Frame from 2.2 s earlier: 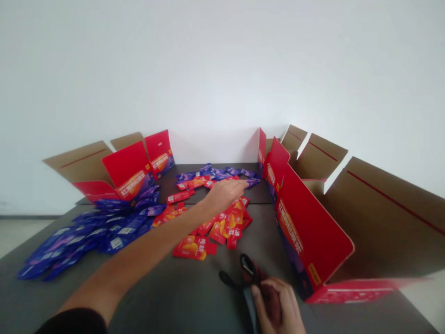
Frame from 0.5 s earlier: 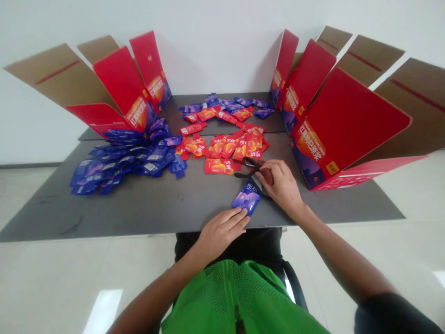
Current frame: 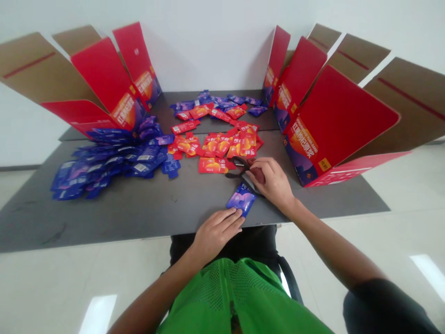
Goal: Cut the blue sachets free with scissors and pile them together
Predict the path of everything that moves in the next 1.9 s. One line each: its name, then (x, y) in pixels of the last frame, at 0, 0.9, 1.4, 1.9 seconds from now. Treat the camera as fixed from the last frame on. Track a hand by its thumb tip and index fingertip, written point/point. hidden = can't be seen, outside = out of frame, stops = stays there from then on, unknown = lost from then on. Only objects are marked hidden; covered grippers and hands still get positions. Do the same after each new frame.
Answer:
black and red scissors: (247, 173) (241, 177) (234, 187) (221, 203)
right hand: (249, 175)/(249, 170) (244, 176)/(243, 173) (237, 187)/(235, 183) (228, 199)/(225, 195)

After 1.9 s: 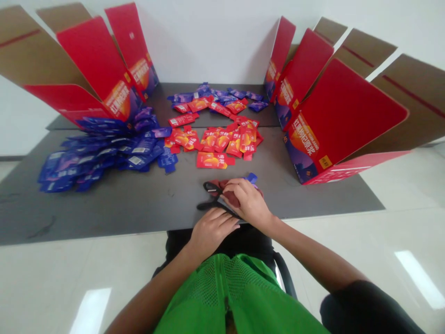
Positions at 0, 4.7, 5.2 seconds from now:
blue sachet: (240, 195) (163, 107) (160, 105)
left hand: (238, 225)/(241, 219) (170, 114)/(166, 109) (171, 113)/(166, 107)

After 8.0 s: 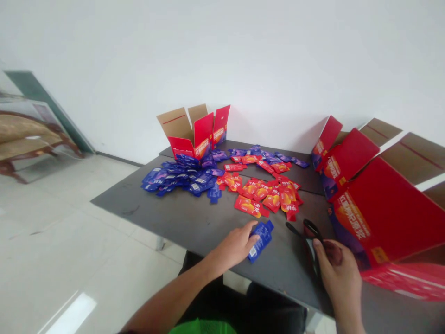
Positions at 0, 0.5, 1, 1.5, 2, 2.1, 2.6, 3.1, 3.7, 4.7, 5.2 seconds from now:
black and red scissors: (314, 241) (310, 242) (252, 242) (248, 240) (242, 243) (247, 241) (257, 228) (261, 221) (260, 220) (298, 228) (312, 241)
blue sachet: (259, 239) (261, 247) (251, 256) (257, 244) (260, 240) (255, 250) (256, 250) (258, 248) (257, 249) (262, 246) (260, 252)
left hand: (259, 237)/(258, 224) (257, 275)/(261, 259) (248, 281)/(254, 274) (247, 280)/(254, 272) (248, 279)/(254, 273) (248, 279)/(255, 272) (248, 279)/(256, 271) (248, 279)/(256, 270) (248, 279)/(256, 270) (249, 281)/(259, 261) (245, 263)/(252, 257)
right hand: (315, 242)/(323, 243) (314, 243)/(321, 243) (262, 245)/(264, 238) (256, 239)/(255, 232) (252, 241)/(251, 235) (254, 239)/(253, 234) (259, 232)/(258, 228) (261, 226)/(262, 222) (263, 224)/(262, 219) (303, 234)/(309, 232) (317, 244)/(325, 247)

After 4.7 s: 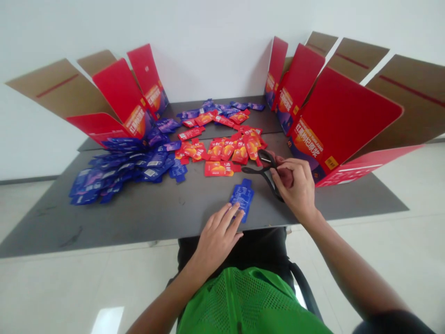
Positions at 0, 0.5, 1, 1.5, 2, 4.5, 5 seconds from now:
black and red scissors: (268, 170) (282, 175) (284, 175) (227, 202) (222, 205) hidden hidden
blue sachet: (241, 199) (241, 207) (240, 207) (226, 212) hidden (177, 184) (147, 164)
left hand: (239, 232)/(243, 213) (229, 223)/(235, 215) (229, 215)/(228, 206) (230, 236)/(235, 226) (229, 235)/(236, 227) (170, 199)/(173, 189) (149, 173)/(153, 163)
right hand: (274, 173)/(279, 169) (286, 176)/(293, 175) (288, 176)/(295, 174) (236, 201)/(236, 196) (230, 202)/(230, 196) unknown

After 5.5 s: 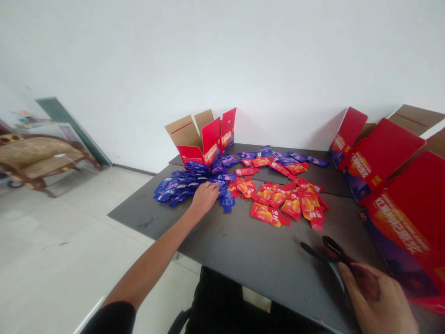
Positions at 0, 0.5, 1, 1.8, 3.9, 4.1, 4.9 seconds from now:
black and red scissors: (337, 261) (335, 262) (335, 262) (336, 266) hidden (365, 286) (364, 279)
left hand: (219, 192)/(220, 190) (220, 189)/(221, 186) (238, 216)/(237, 208) (279, 236)/(280, 222) (339, 244)/(339, 239) (339, 255)/(342, 250) unknown

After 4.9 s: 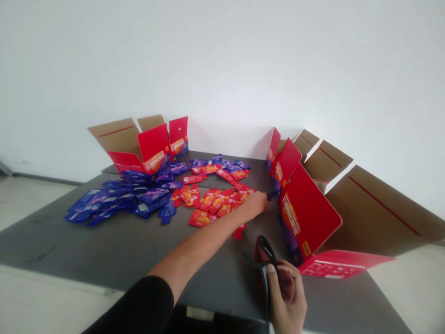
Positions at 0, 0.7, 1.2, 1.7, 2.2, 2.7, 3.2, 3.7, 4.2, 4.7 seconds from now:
black and red scissors: (266, 263) (273, 270) (261, 267) (210, 257) (210, 243) (212, 244) (208, 247) (192, 255) (188, 250) (233, 234)
blue sachet: hidden (207, 277) (210, 269) (198, 278) (196, 276) (195, 274) (193, 275) (190, 280) (190, 283) (199, 271)
right hand: (270, 268)/(276, 269) (277, 270)/(286, 274) (263, 266)/(273, 265) (212, 263)/(218, 259) (210, 247)/(213, 242) (211, 246)/(213, 241) (213, 246)/(213, 241) (196, 256)/(195, 250) (196, 253)/(196, 248) (235, 238)/(238, 234)

